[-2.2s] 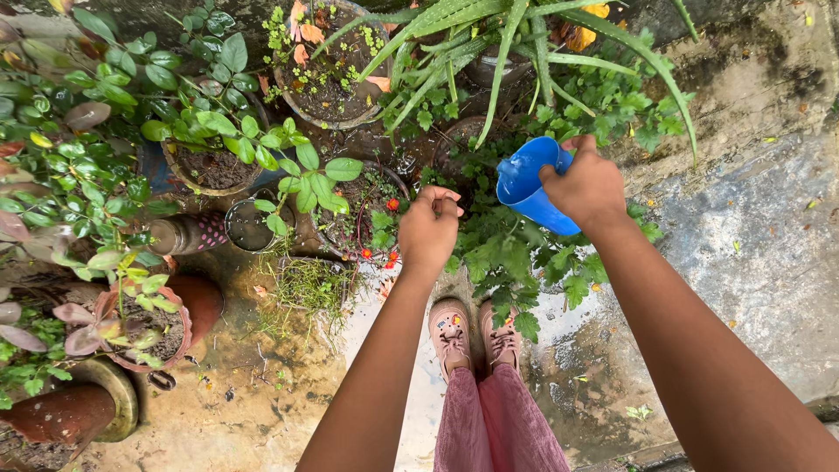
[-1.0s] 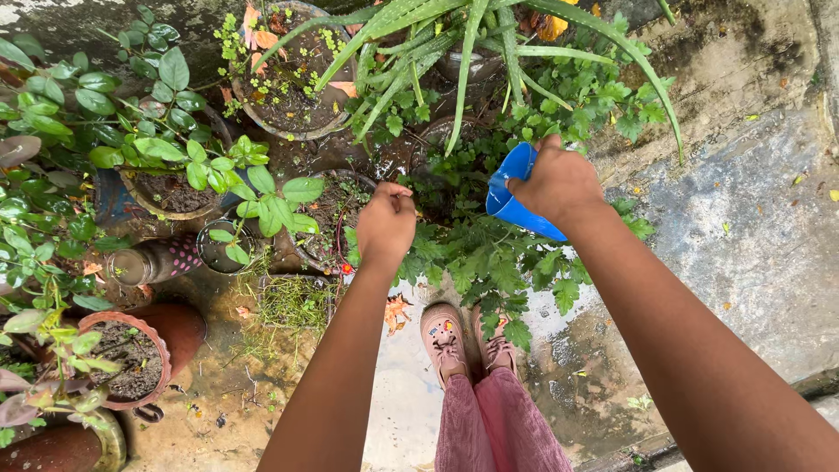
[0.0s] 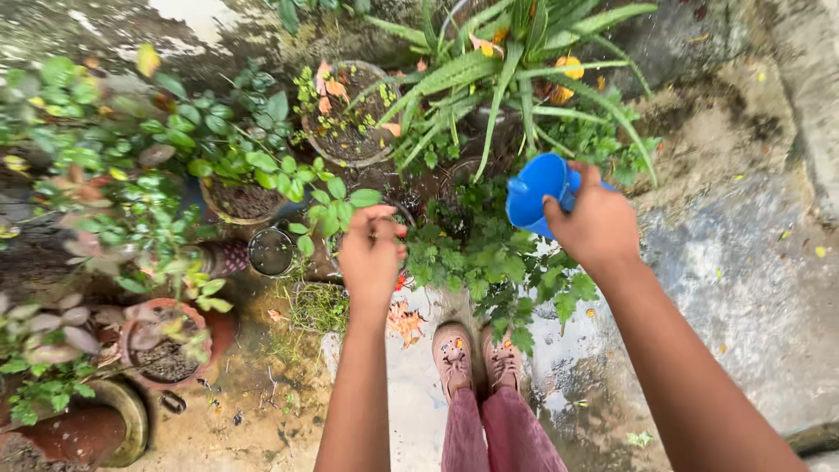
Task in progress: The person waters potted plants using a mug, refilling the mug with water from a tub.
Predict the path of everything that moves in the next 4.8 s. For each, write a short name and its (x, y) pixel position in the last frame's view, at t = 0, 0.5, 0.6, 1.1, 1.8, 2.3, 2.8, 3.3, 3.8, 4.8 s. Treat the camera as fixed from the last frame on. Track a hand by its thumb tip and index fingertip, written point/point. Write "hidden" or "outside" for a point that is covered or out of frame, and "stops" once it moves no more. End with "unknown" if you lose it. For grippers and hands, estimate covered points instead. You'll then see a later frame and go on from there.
blue plastic mug: (541, 195) (818, 220) outside hidden hidden hidden hidden hidden hidden hidden
left hand: (385, 221)/(389, 211) (94, 427)/(149, 390) outside/(84, 398) unknown
right hand: (547, 201)/(580, 164) outside unknown

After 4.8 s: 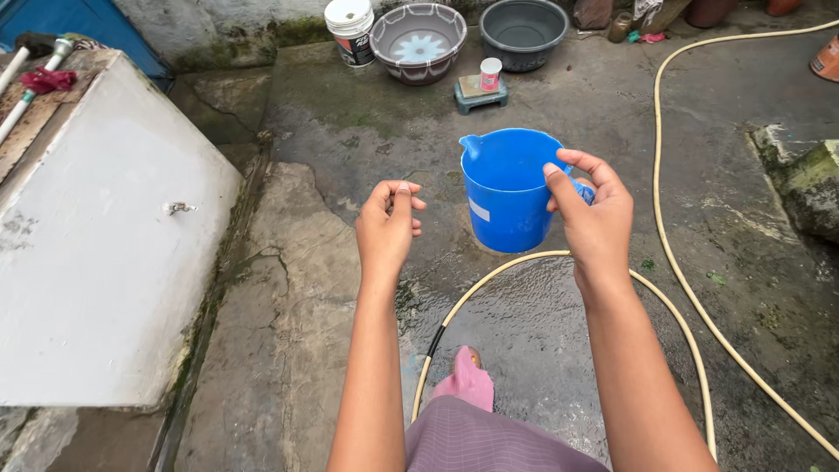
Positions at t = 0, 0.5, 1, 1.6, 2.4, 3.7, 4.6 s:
blue plastic mug: (511, 189) (594, 68) outside outside outside outside outside
left hand: (402, 187)/(416, 192) (485, 61)/(494, 70) outside outside outside outside outside
right hand: (548, 171)/(557, 154) (629, 48)/(640, 39) outside outside outside outside outside

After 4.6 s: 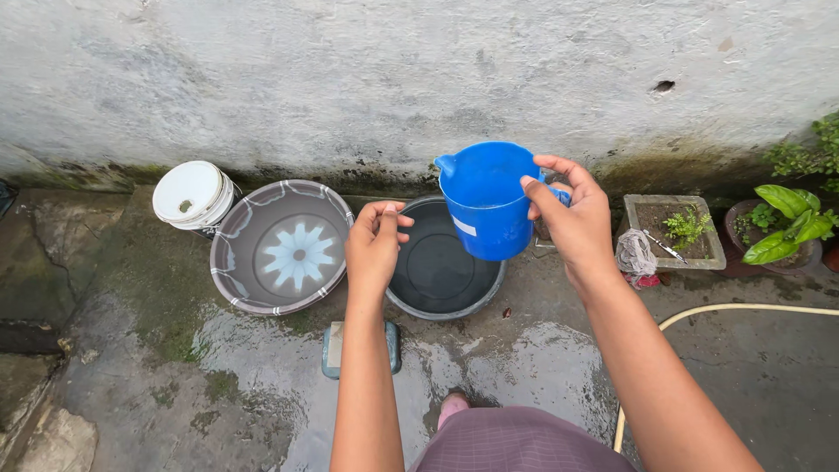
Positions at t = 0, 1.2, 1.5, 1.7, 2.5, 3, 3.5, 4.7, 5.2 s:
blue plastic mug: (489, 199) (484, 72) (475, 81) (469, 89) (453, 186) (451, 216) (454, 242) (453, 257) (443, 213)
left hand: (393, 210)/(403, 210) (423, 124)/(426, 128) (412, 109)/(415, 115) (409, 115)/(412, 120) (422, 208)/(423, 209) (427, 231)/(430, 234) (426, 248)/(427, 251) (433, 272)/(435, 274) (428, 235)/(429, 237)
right hand: (525, 184)/(534, 161) (503, 39)/(499, 28) (483, 49)/(488, 42) (477, 62)/(482, 57) (463, 183)/(468, 173) (458, 212)/(463, 204) (454, 242)/(463, 230) (462, 258)/(467, 247) (458, 214)/(462, 202)

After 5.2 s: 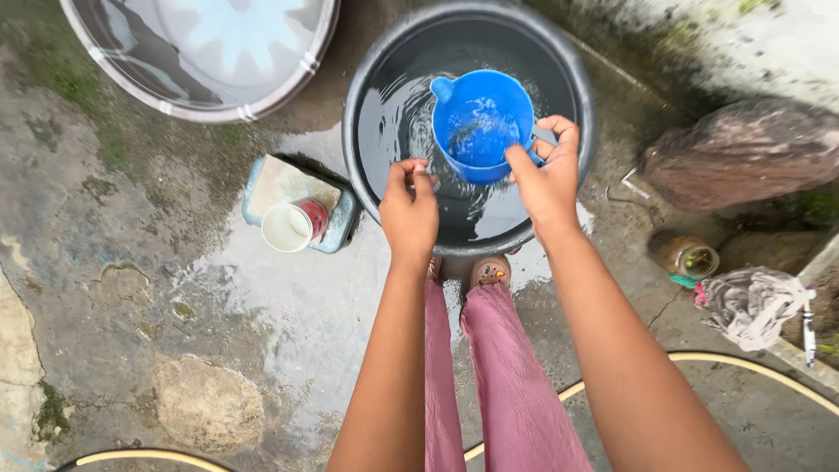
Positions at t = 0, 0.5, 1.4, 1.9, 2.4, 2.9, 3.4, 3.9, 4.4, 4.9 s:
blue plastic mug: (482, 126) hidden hidden hidden hidden outside outside outside outside outside

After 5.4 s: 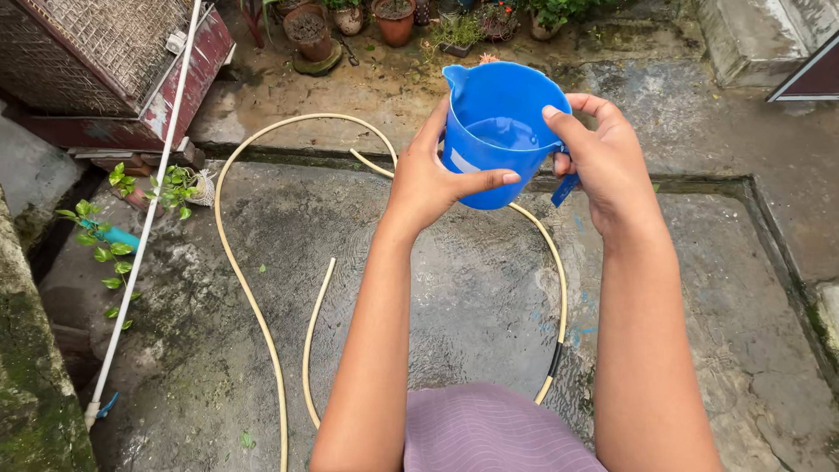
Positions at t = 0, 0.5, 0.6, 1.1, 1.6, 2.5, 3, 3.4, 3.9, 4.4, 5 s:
blue plastic mug: (502, 132) (447, 34) (446, 2) outside outside outside outside outside outside outside outside
left hand: (513, 184)/(453, 91) (458, 61)/(416, 11) (454, 26)/outside outside outside outside outside outside outside outside outside
right hand: (546, 111)/(560, 101) (477, 12)/(488, 15) outside outside outside outside outside outside outside outside outside

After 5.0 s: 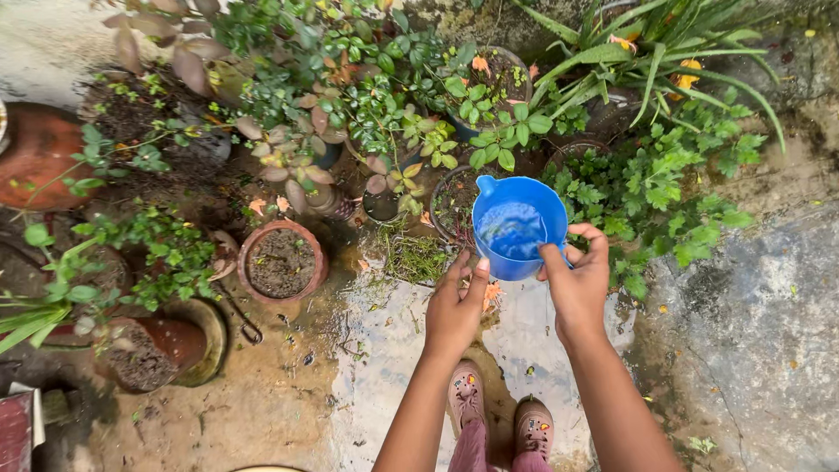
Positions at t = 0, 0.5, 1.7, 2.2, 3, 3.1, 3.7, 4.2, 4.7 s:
blue plastic mug: (519, 227) (492, 229) (487, 249) (486, 239) (506, 239) (509, 239) (512, 226) (501, 219) (499, 215)
left hand: (487, 265)/(464, 252) (476, 249)/(467, 248) (480, 244)/(468, 247) (479, 232)/(459, 231) (500, 236)/(482, 227) (503, 236)/(485, 227) (504, 226)/(484, 217) (485, 222)/(471, 211) (483, 221)/(470, 212)
right hand: (545, 246)/(571, 228) (508, 238)/(526, 226) (487, 234)/(505, 223) (479, 229)/(510, 211) (499, 225)/(534, 211) (502, 226)/(538, 212) (502, 216)/(538, 193) (491, 210)/(525, 181) (489, 205)/(519, 176)

